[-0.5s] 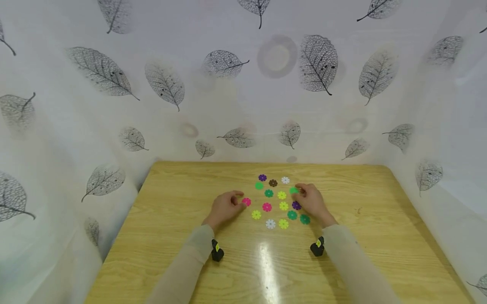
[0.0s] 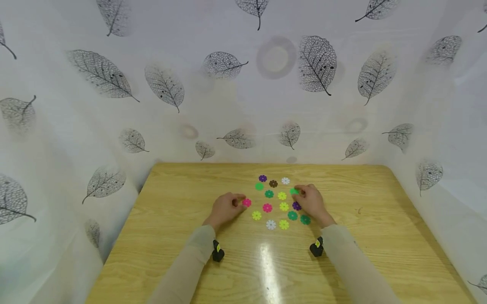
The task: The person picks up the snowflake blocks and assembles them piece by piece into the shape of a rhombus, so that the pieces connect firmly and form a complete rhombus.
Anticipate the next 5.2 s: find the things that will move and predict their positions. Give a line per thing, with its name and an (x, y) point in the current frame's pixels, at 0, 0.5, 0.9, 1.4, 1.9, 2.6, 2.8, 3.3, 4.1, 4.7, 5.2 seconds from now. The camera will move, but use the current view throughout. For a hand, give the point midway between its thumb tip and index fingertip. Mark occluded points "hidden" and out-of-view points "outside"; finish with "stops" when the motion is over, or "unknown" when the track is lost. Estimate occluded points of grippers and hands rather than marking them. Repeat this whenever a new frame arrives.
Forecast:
pink snowflake block: (247, 203) (246, 203) (247, 202) (249, 203) (250, 196) (255, 191) (255, 190) (258, 190) stops
light green snowflake block: (294, 192) (294, 192) (295, 191) (294, 192) (286, 191) (275, 189) (273, 188) (268, 187) stops
left hand: (246, 203) (245, 204) (246, 204) (247, 204) (247, 197) (253, 190) (254, 189) (255, 188) (257, 188) (258, 188) (262, 189)
right hand: (294, 192) (294, 193) (295, 192) (295, 192) (287, 192) (275, 191) (273, 190) (269, 188) stops

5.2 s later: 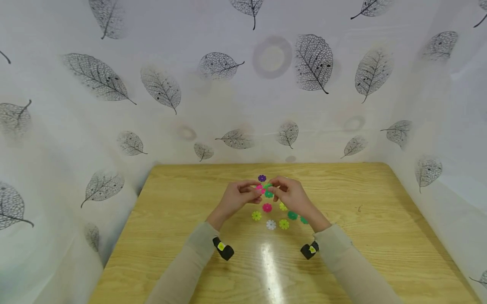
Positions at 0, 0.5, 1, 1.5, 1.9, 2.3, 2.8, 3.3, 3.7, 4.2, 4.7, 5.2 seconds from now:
pink snowflake block: (260, 189) (257, 189) (251, 187) (247, 184) (246, 183) (247, 184) (247, 184) (247, 184) (246, 183) (247, 185) stops
light green snowflake block: (267, 186) (266, 188) (259, 185) (255, 182) (254, 182) (255, 182) (255, 182) (255, 182) (255, 182) (256, 184) stops
yellow snowflake block: (283, 207) (283, 207) (283, 207) (283, 207) (283, 207) (283, 206) (283, 206) (283, 205) (282, 205) (277, 193) (272, 187) (269, 185)
left hand: (261, 189) (262, 190) (255, 187) (252, 184) (251, 183) (251, 184) (251, 184) (252, 184) (251, 184) (253, 186) stops
right hand: (267, 189) (268, 189) (279, 197) (283, 204) (283, 206) (282, 206) (283, 206) (283, 206) (283, 204) (279, 191) (274, 185) (271, 182)

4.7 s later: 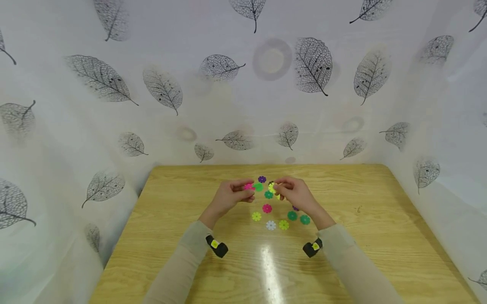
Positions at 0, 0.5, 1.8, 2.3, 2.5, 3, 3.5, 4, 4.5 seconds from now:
yellow snowflake block: (272, 187) (269, 185) (267, 186) (266, 186) (266, 186) (263, 187) (262, 188) (259, 186) (258, 185)
left hand: (254, 188) (256, 189) (258, 189) (259, 189) (260, 189) (264, 189) (262, 189) (258, 186) (257, 186)
right hand: (274, 185) (272, 182) (270, 184) (270, 183) (269, 183) (266, 185) (266, 187) (280, 194) (295, 199)

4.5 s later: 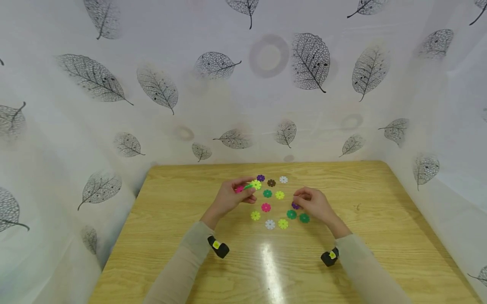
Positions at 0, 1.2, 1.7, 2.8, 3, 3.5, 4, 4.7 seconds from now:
purple snowflake block: (295, 205) (296, 203) (295, 204) (280, 189) (278, 188) (273, 186) (269, 186) (268, 186)
right hand: (294, 198) (296, 204) (297, 204) (282, 189) (280, 189) (275, 187) (271, 186) (267, 186)

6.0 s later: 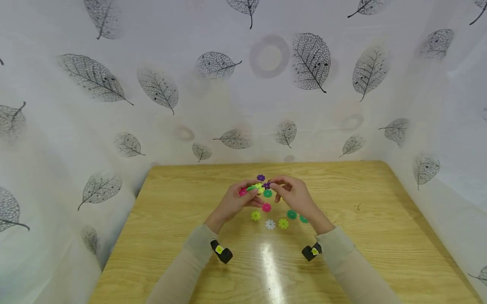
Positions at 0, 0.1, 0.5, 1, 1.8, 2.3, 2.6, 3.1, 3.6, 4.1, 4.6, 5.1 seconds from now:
light green snowflake block: (251, 188) (252, 190) (252, 193) (253, 196) (243, 192) (241, 191) stops
yellow snowflake block: (259, 187) (260, 189) (260, 192) (260, 193) (250, 188) (247, 186) stops
purple snowflake block: (266, 186) (267, 186) (266, 187) (267, 189) (256, 184) (254, 182) stops
left hand: (259, 188) (261, 189) (264, 191) (267, 191) (257, 185) (254, 183) stops
right hand: (269, 185) (270, 185) (269, 185) (268, 186) (275, 192) (288, 204) (293, 210) (294, 214) (294, 216) (291, 215) (293, 213) (291, 205)

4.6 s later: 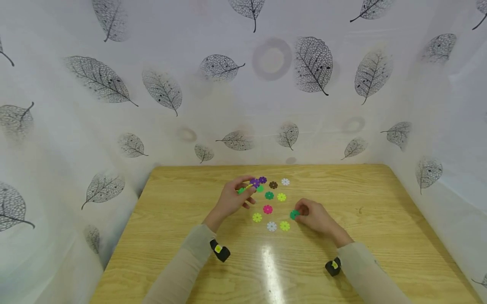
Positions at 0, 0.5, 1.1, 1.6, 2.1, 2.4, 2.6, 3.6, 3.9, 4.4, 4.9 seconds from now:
dark green snowflake block: (294, 215) (290, 207) (283, 198) (276, 191) (271, 186) (268, 186) stops
right hand: (295, 215) (292, 207) (285, 199) (278, 192) (273, 188) (270, 187) stops

